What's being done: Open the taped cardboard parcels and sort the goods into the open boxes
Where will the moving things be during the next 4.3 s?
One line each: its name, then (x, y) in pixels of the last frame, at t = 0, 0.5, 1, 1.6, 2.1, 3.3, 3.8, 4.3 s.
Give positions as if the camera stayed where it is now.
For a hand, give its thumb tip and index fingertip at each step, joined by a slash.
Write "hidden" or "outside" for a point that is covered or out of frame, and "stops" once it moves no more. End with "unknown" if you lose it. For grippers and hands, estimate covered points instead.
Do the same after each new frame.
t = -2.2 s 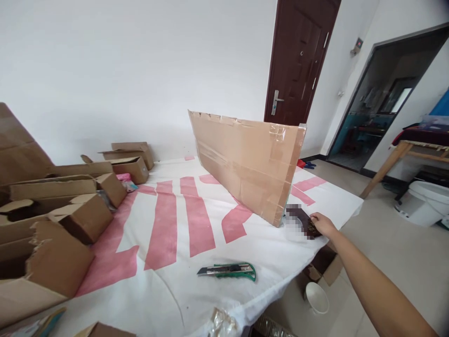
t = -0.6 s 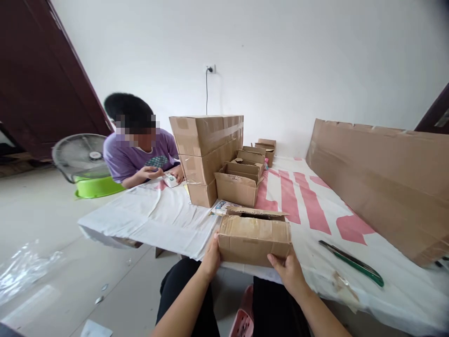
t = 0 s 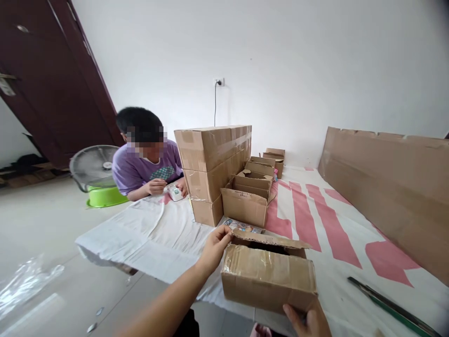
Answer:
small brown cardboard box with notched flaps: (268, 271) (277, 278) (276, 289) (283, 279) (283, 275) (278, 264) (279, 261) (285, 268)
green drink carton with white cap: hidden hidden (253, 277) (253, 277) (253, 277) hidden hidden (253, 252)
left hand: (236, 233)/(231, 240) (243, 255)/(250, 229) (236, 307)/(247, 237) (241, 289)/(246, 238) (243, 286)/(253, 267) (241, 307)/(249, 236) (236, 304)/(242, 227) (240, 307)/(241, 223)

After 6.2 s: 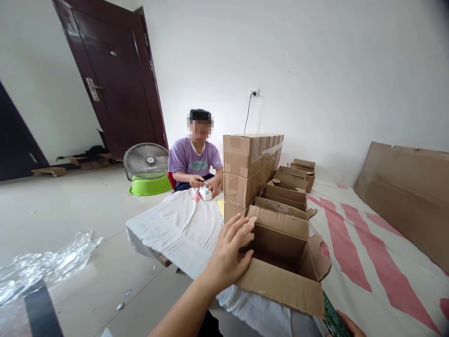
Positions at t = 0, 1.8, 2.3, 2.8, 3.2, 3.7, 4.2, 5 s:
small brown cardboard box with notched flaps: (282, 257) (268, 244) (277, 243) (282, 240) (293, 255) stops
green drink carton with white cap: hidden hidden hidden (322, 320) (320, 328) (316, 330) outside (383, 330)
left hand: (247, 249)/(256, 227) (264, 278)/(273, 273) (276, 276)/(281, 265) (278, 283)/(282, 272) outside/(309, 292) outside/(307, 299) outside/(329, 336) (337, 316)/(348, 291)

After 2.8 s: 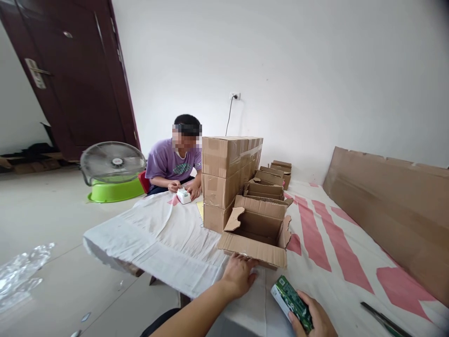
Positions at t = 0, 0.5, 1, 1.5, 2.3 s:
small brown cardboard box with notched flaps: (256, 234) (264, 245) stops
green drink carton with white cap: (292, 302) (289, 309) (286, 311) outside (326, 293)
left hand: (255, 276)/(259, 266) (276, 334)/(281, 280) (281, 333)/(280, 287) outside/(292, 311) (295, 289)/(304, 268)
right hand: (292, 309)/(296, 293) (290, 315)/(291, 297) (290, 316)/(294, 300) outside/(323, 311) (346, 307)/(338, 281)

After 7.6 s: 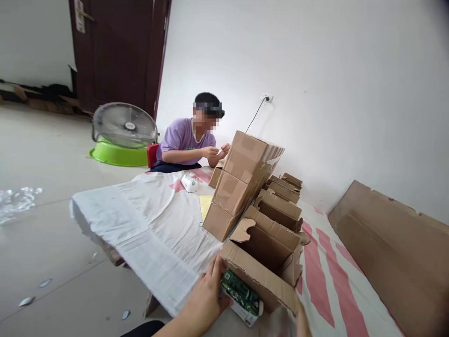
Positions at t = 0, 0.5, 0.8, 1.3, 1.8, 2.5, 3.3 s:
small brown cardboard box with notched flaps: (265, 259) (264, 247) (260, 246) (264, 247) (263, 247) (257, 245) (255, 242)
left hand: (222, 300)/(220, 252) (232, 276)/(229, 238) (229, 276)/(230, 246) (235, 273)/(235, 251) (231, 274)/(230, 256) (231, 247)/(230, 235) (233, 253)/(221, 255)

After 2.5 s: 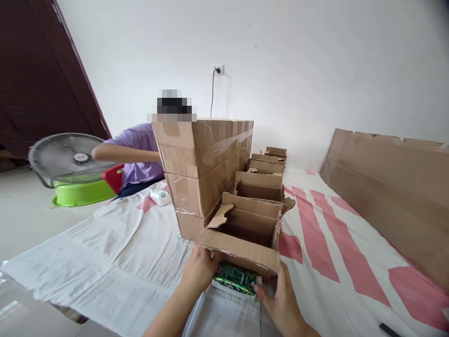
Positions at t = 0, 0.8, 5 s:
left hand: (215, 249)/(213, 236) (218, 255)/(208, 261) (228, 265)/(218, 261)
right hand: (259, 281)/(273, 255) (270, 275)/(272, 255) (278, 257)/(283, 244)

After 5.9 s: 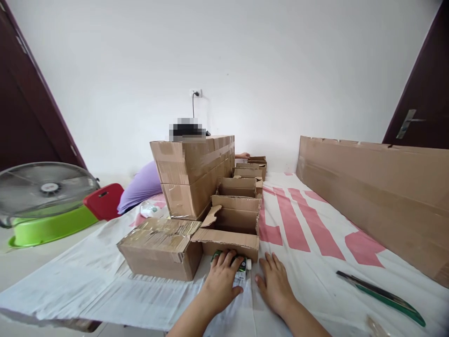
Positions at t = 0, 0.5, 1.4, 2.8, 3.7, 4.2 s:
green drink carton with white cap: (232, 267) (234, 267) (233, 264) (230, 249) (226, 242) (225, 240)
left hand: (240, 288)/(243, 260) (231, 275)/(239, 258) (229, 274)/(232, 254) (226, 254)/(228, 243) (232, 251)/(228, 256) (234, 255)/(229, 247)
right hand: (260, 276)/(260, 260) (261, 277)/(259, 261) (261, 278)/(259, 264) (261, 279)/(258, 268) (256, 279)/(257, 266) (275, 299)/(272, 289)

